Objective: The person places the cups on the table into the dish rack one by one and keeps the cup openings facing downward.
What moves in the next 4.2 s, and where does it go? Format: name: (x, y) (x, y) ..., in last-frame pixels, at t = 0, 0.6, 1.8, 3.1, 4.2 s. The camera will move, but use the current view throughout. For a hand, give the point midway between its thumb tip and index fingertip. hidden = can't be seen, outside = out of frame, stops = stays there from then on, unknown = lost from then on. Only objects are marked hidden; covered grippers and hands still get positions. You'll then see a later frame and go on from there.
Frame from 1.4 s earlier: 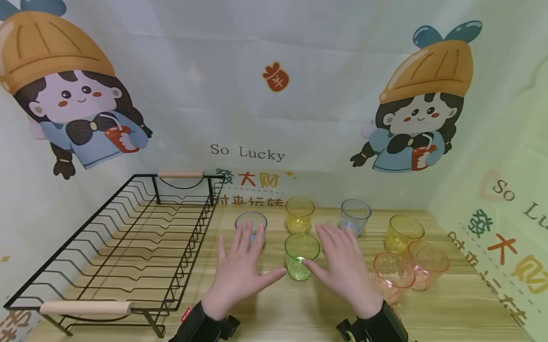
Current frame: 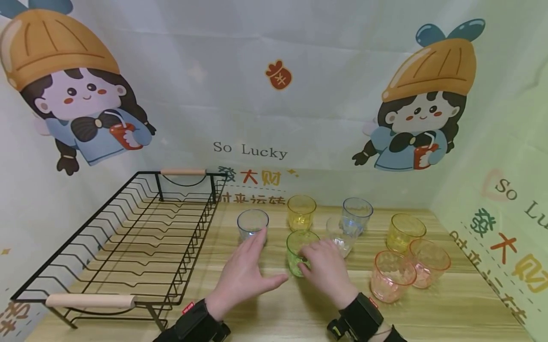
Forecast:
green transparent cup: (301, 254) (308, 251) (321, 223) (314, 220) (311, 220)
left hand: (270, 244) (273, 245) (277, 236) (289, 219) (291, 218)
right hand: (291, 254) (299, 250) (319, 229) stops

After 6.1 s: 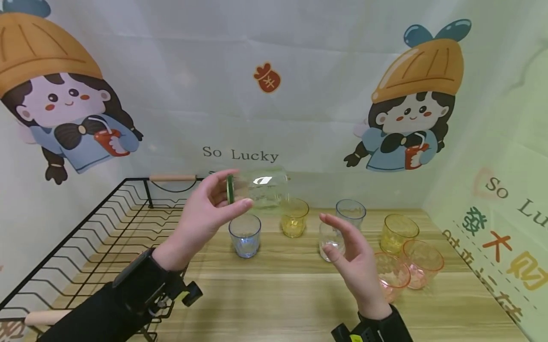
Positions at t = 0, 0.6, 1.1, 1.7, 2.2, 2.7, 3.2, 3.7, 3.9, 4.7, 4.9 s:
green transparent cup: (259, 189) (233, 171) (214, 160) (197, 147) (177, 150) (164, 152) (153, 167) (146, 183) (144, 184) (146, 196) (145, 198)
left hand: (241, 185) (218, 165) (202, 152) (187, 139) unknown
right hand: (315, 227) (313, 228) (319, 226) (326, 225) (329, 225) (332, 226) (334, 227) (339, 228) stops

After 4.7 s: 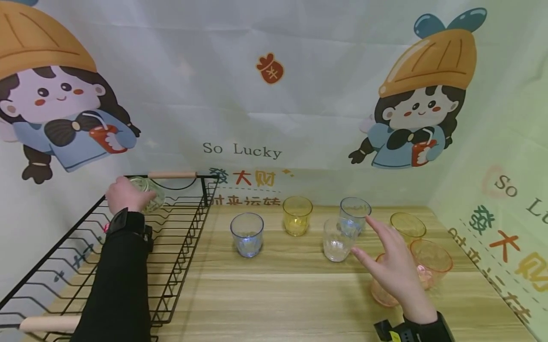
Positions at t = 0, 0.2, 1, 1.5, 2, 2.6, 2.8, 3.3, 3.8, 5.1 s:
left hand: (145, 189) (143, 190) (142, 193) (140, 191) (136, 193) (140, 186) (142, 184) (149, 181) (159, 181) (192, 185)
right hand: (347, 229) (347, 228) (348, 229) (347, 229) (346, 229) (348, 229) (349, 230) (353, 237) (358, 249) (362, 270)

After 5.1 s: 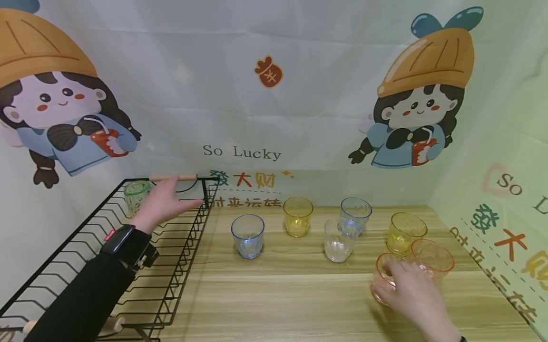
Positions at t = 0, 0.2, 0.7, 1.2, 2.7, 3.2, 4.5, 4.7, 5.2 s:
pink transparent cup: (392, 279) (392, 279) (393, 279) (393, 279) (381, 242) (365, 228) (323, 211) (320, 211) (310, 211)
left hand: (193, 187) (198, 188) (207, 190) (210, 192) (231, 196) (240, 197) (262, 205) (266, 206) (274, 209)
right hand: (364, 270) (363, 271) (367, 277) (369, 278) (358, 243) (347, 234) (316, 219) (313, 219) (307, 218)

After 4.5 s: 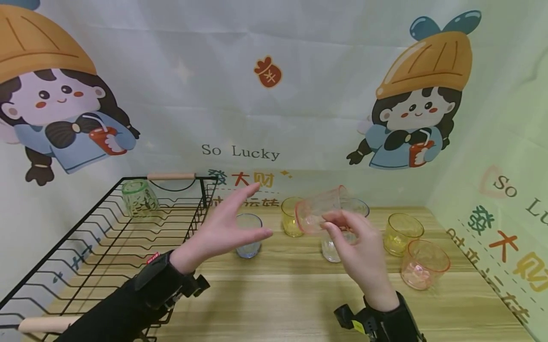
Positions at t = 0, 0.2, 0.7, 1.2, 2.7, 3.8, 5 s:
pink transparent cup: (322, 211) (318, 211) (309, 210) (305, 211) (297, 213) (274, 207) (246, 189)
left hand: (260, 204) (265, 206) (273, 208) (277, 208) unknown
right hand: (314, 219) (312, 218) (305, 218) (304, 219) (306, 219) (316, 222) (327, 226)

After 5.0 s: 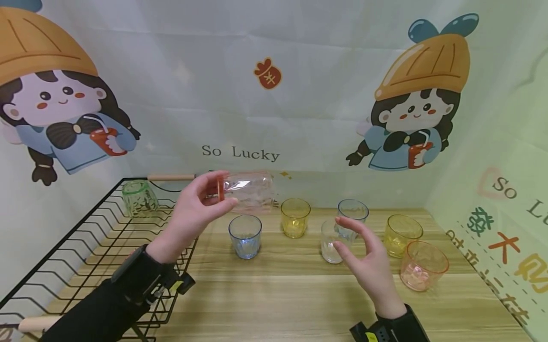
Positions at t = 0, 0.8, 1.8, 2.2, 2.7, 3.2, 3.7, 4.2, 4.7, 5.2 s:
pink transparent cup: (246, 190) (231, 185) (213, 178) (203, 177) (196, 177) (190, 178) (183, 178) (177, 180) (179, 185) (180, 190)
left hand: (230, 186) (216, 177) (201, 168) (194, 167) (189, 168) (181, 168) (173, 168) (176, 169) (178, 171) (182, 180)
right hand: (326, 227) (331, 228) (334, 230) (335, 231) (338, 232) stops

